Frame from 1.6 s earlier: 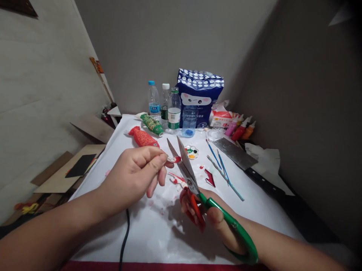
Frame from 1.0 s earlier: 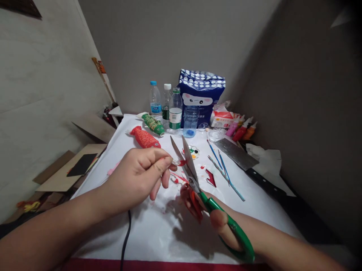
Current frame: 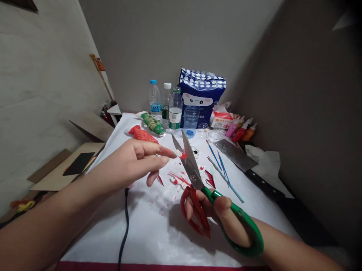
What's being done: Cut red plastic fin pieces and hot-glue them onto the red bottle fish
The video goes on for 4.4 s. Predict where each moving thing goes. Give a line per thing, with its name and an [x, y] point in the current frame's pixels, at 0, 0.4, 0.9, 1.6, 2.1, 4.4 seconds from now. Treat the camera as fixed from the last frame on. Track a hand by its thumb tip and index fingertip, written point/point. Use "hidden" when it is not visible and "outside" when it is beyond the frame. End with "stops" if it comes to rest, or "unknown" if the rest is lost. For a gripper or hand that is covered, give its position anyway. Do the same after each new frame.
scissors with green and red handles: [201, 188] [196, 193] [196, 192] [194, 190] [195, 193] [196, 194]
small rounded red plastic fin piece: [181, 155] [173, 162] [171, 163] [175, 158] [174, 163] [173, 165]
left hand: [169, 158]/[177, 157] [167, 152]/[166, 166] [164, 154]/[151, 170] [173, 155]/[166, 169] [171, 159]/[164, 171] [165, 148]/[166, 166]
right hand: [229, 197]/[190, 221] [232, 216]/[189, 219] [219, 211]/[204, 220] [216, 210]/[195, 221] [217, 216]/[189, 214] [209, 209]/[202, 223]

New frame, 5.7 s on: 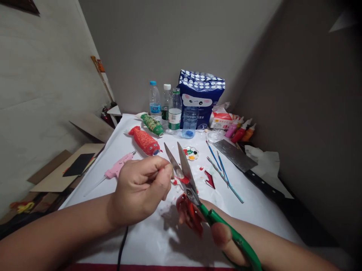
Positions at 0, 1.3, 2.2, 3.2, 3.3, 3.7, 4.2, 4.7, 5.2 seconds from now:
scissors with green and red handles: [196, 200] [196, 191] [197, 191] [198, 189] [198, 188] [201, 188] [199, 187] [197, 192] [196, 191]
small rounded red plastic fin piece: [181, 178] [181, 170] [179, 166] [178, 162] [178, 162] [176, 163] [179, 159] [173, 164] [174, 165]
left hand: [167, 168]/[164, 194] [185, 171]/[172, 186] [181, 171]/[166, 184] [178, 163]/[176, 172] [178, 162]/[176, 172] [176, 163]/[172, 174] [176, 162]/[179, 164] [172, 161]/[166, 174] [173, 163]/[166, 176]
right hand: [229, 228]/[186, 223] [207, 209]/[195, 213] [222, 209]/[196, 214] [223, 205]/[203, 216] [219, 205]/[204, 217] [218, 204]/[207, 215] [219, 204]/[196, 216] [224, 218]/[195, 215] [218, 214]/[192, 213]

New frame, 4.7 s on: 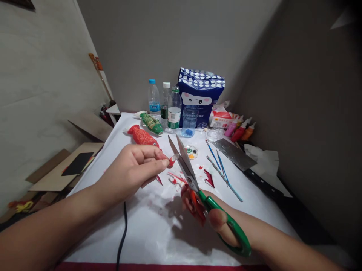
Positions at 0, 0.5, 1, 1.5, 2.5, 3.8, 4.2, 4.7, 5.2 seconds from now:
small rounded red plastic fin piece: [172, 161] [172, 162] [172, 163] [169, 165] [171, 154] [166, 158] [166, 158] [172, 150] [167, 154]
left hand: [170, 159]/[165, 172] [171, 160]/[165, 173] [171, 160]/[163, 173] [168, 161]/[158, 174] [166, 155]/[168, 160] [165, 157]/[166, 162] [162, 156]/[164, 156] [173, 154]/[174, 156] [171, 154]/[168, 163]
right hand: [223, 214]/[194, 212] [217, 211]/[191, 211] [220, 205]/[200, 213] [221, 209]/[204, 215] [221, 202]/[204, 219] [221, 202]/[214, 212] [216, 206]/[211, 213] [203, 201]/[201, 220] unknown

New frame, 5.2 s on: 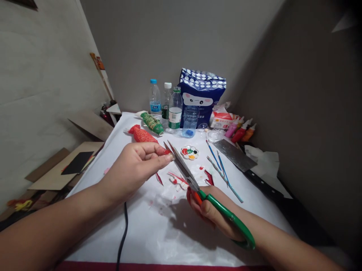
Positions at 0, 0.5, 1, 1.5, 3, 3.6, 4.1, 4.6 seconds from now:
left hand: [173, 154]/[170, 163] [173, 155]/[167, 163] [173, 155]/[168, 159] [173, 155]/[173, 154] [179, 155]/[175, 162] [176, 155]/[171, 164] stops

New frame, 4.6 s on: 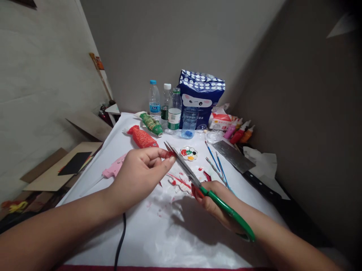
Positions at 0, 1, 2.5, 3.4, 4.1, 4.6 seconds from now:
scissors with green and red handles: [199, 186] [193, 187] [202, 187] [206, 180] [218, 153] [211, 158]
small rounded red plastic fin piece: [171, 154] [175, 157] [175, 159] [187, 196] [205, 169] hidden
left hand: [177, 158]/[172, 164] [177, 161]/[173, 171] [174, 164]/[168, 175] [184, 198]/[173, 205] [175, 197]/[175, 201] [171, 174]/[167, 181]
right hand: [192, 203]/[204, 209] [209, 203]/[195, 210] [202, 210]/[210, 213] [186, 204]/[193, 192] [207, 171]/[211, 167] [210, 168]/[213, 166]

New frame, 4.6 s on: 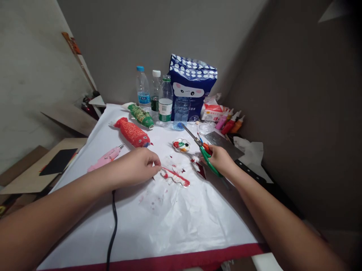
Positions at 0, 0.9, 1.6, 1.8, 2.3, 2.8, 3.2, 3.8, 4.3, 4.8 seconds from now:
left hand: [163, 167]/[158, 174] [160, 176]/[166, 173] [158, 176]/[161, 169] [158, 176]/[159, 168] [155, 176]/[160, 163] [155, 177]/[155, 170] [154, 175]/[150, 178] [162, 193]/[155, 188] [160, 187]/[153, 193] [177, 169]/[169, 182]
right hand: [202, 159]/[205, 157] [203, 154]/[206, 154] [196, 158]/[205, 157] [197, 158]/[204, 158] [196, 159]/[202, 158] [196, 160]/[199, 158] [195, 161]/[198, 158] [196, 161]/[199, 159] [200, 156]/[203, 153] [191, 172]/[191, 172]

